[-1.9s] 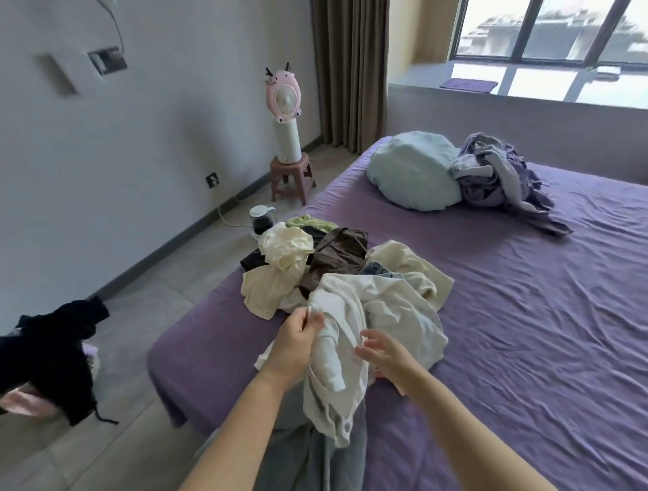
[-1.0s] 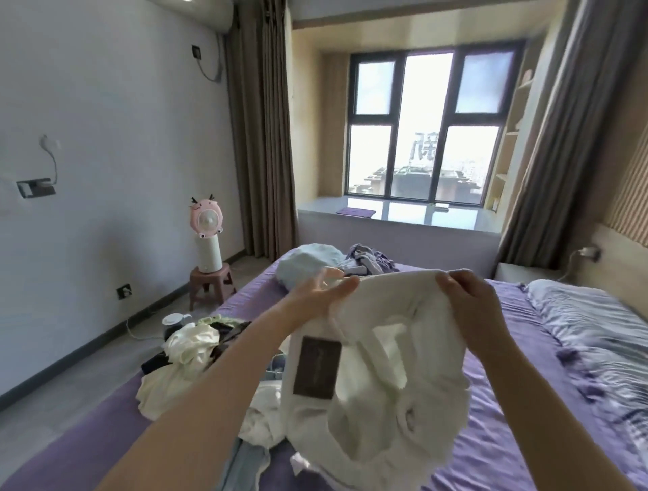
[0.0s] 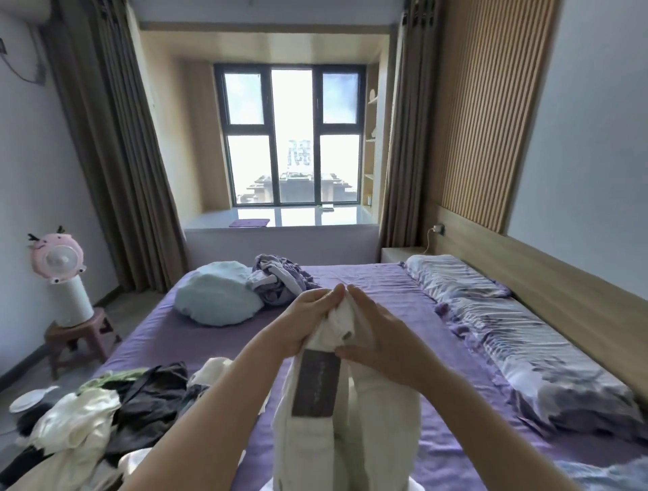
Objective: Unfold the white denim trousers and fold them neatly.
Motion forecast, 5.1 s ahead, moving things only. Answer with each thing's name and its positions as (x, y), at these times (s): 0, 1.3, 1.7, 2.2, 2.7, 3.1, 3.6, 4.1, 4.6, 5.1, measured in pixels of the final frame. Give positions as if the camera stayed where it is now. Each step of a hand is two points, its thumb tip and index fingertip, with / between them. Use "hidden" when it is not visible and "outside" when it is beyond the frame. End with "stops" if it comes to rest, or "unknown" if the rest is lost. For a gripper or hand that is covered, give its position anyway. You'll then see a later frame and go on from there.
white denim trousers: (349, 415) (341, 438) (334, 414) (360, 404) (373, 408) (389, 392) (400, 392) (396, 391) (392, 374) (374, 380)
left hand: (346, 289)/(350, 306) (327, 351)/(336, 349) (315, 289)/(323, 286) (284, 296)/(287, 296) (324, 317)/(314, 296) (327, 326)/(328, 265) (336, 312)/(344, 309) (337, 342)/(333, 330) (306, 278)/(302, 278) (291, 265)/(293, 250)
right hand: (334, 349)/(342, 285) (374, 345)/(386, 322) (349, 442)/(369, 418) (441, 316)/(456, 323) (440, 336)/(445, 333) (445, 304)/(450, 302) (458, 285)/(445, 290) (462, 304)/(454, 296) (464, 322)/(451, 298) (461, 328)/(444, 308)

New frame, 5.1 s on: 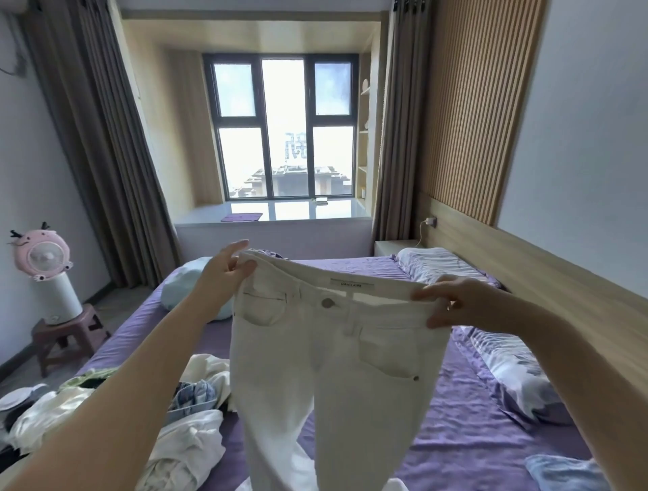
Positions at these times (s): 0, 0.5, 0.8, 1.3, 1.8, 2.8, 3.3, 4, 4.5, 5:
white denim trousers: (334, 380) (334, 385) (330, 393) (319, 401) (312, 376) (423, 231) (435, 265) (429, 250) (392, 299) (382, 320)
left hand: (253, 261)/(255, 246) (266, 265)/(255, 263) (267, 269)/(251, 262) (251, 279)/(240, 283) (244, 232)/(220, 242) (373, 122)/(372, 140) (415, 188)/(413, 198) (395, 154)/(391, 153) (412, 214)/(398, 224) (409, 220)/(367, 232)
right hand: (425, 325)/(410, 304) (436, 303)/(416, 296) (426, 309)/(427, 319) (405, 309)/(423, 300) (399, 251)/(409, 250) (465, 127)/(466, 134) (421, 198)/(420, 191) (443, 219)/(433, 206) (369, 276)/(373, 256) (402, 326)/(399, 313)

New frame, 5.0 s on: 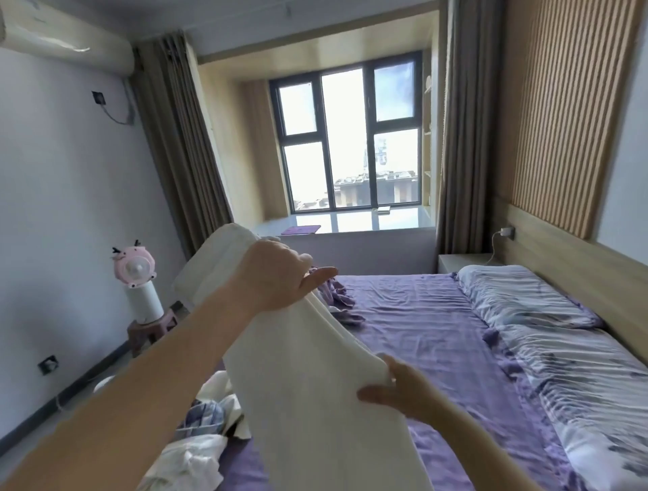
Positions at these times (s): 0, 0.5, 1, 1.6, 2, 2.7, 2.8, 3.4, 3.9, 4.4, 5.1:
white denim trousers: (309, 390) (278, 378) (311, 340) (282, 462) outside outside outside outside outside outside outside
left hand: (333, 263)/(295, 275) (287, 243)/(244, 256) (278, 286)/(249, 235) (269, 378)/(238, 381) outside outside outside outside outside outside outside
right hand: (357, 395)/(365, 374) (335, 342)/(337, 322) (364, 272)/(373, 273) (345, 384)/(362, 385) outside outside outside outside outside outside outside

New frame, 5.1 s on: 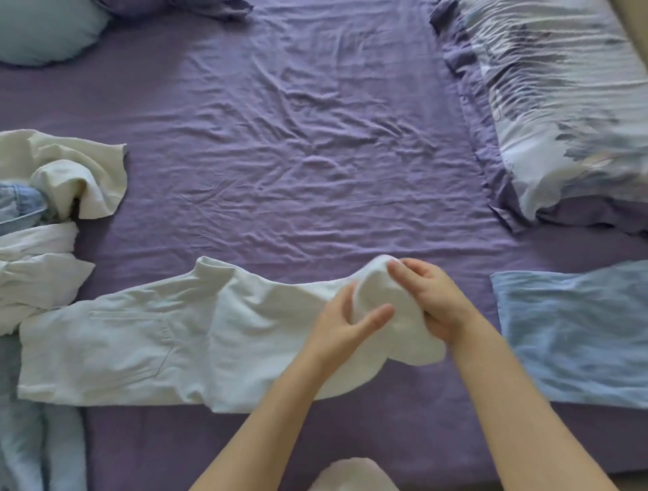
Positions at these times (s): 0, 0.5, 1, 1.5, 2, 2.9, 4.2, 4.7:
white denim trousers: (253, 339) (229, 342) (211, 338) (201, 340) (247, 311) (328, 283) (293, 310) (287, 318)
left hand: (394, 309)/(380, 285) (183, 291)/(186, 295) (147, 292)/(136, 284) (235, 287)/(231, 267) (326, 266)/(322, 266) (442, 271)/(449, 268) (391, 284)/(389, 272) (376, 326)/(349, 284)
right hand: (384, 264)/(376, 277) (365, 299)/(358, 295) (311, 330)/(331, 304) (331, 300)/(330, 310) (380, 258)/(379, 242) (469, 271)/(462, 249) (431, 318)/(428, 281) (410, 332)/(424, 290)

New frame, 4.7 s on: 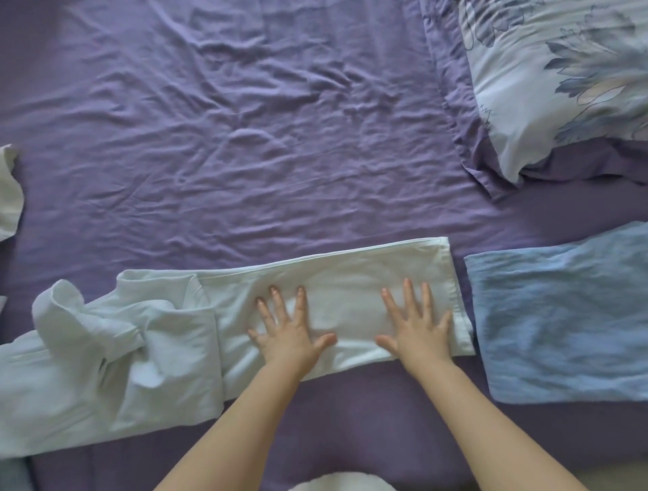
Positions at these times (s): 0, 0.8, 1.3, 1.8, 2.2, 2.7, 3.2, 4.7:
left hand: (332, 332)/(298, 285) (339, 349)/(336, 361) (297, 375)/(300, 363) (242, 439)/(250, 412) (236, 431)/(251, 401) (244, 352)/(247, 311) (273, 374)/(268, 315) (203, 355)/(212, 334)
right hand: (373, 333)/(386, 284) (385, 350)/(385, 345) (384, 394)/(365, 374) (304, 400)/(282, 382) (246, 303)/(240, 283) (248, 268)/(266, 264) (305, 259)/(334, 252) (219, 351)/(224, 335)

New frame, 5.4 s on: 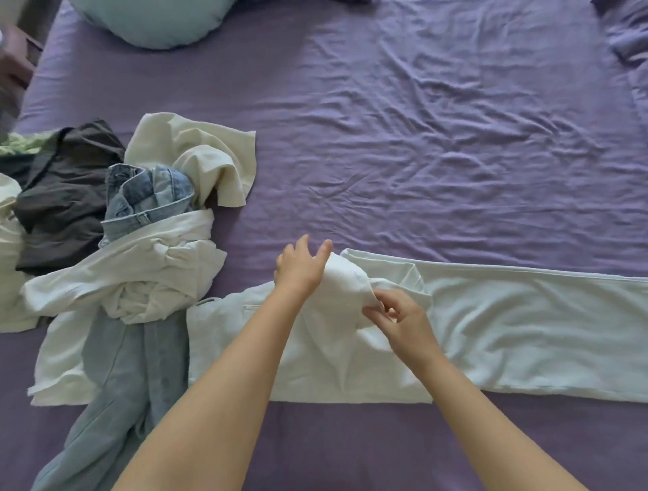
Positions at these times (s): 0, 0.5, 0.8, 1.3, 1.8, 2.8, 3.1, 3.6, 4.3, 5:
white denim trousers: (415, 334) (433, 330) (504, 342) (535, 343) (499, 332) (502, 338) (524, 341) (519, 347) (433, 335) (433, 335)
left hand: (327, 243)/(307, 237) (476, 231)/(472, 237) outside outside outside outside outside outside (587, 325)/(595, 299) (370, 271)/(375, 248)
right hand: (362, 309)/(355, 298) (553, 310)/(557, 296) outside outside outside outside outside outside outside (464, 302)/(451, 277)

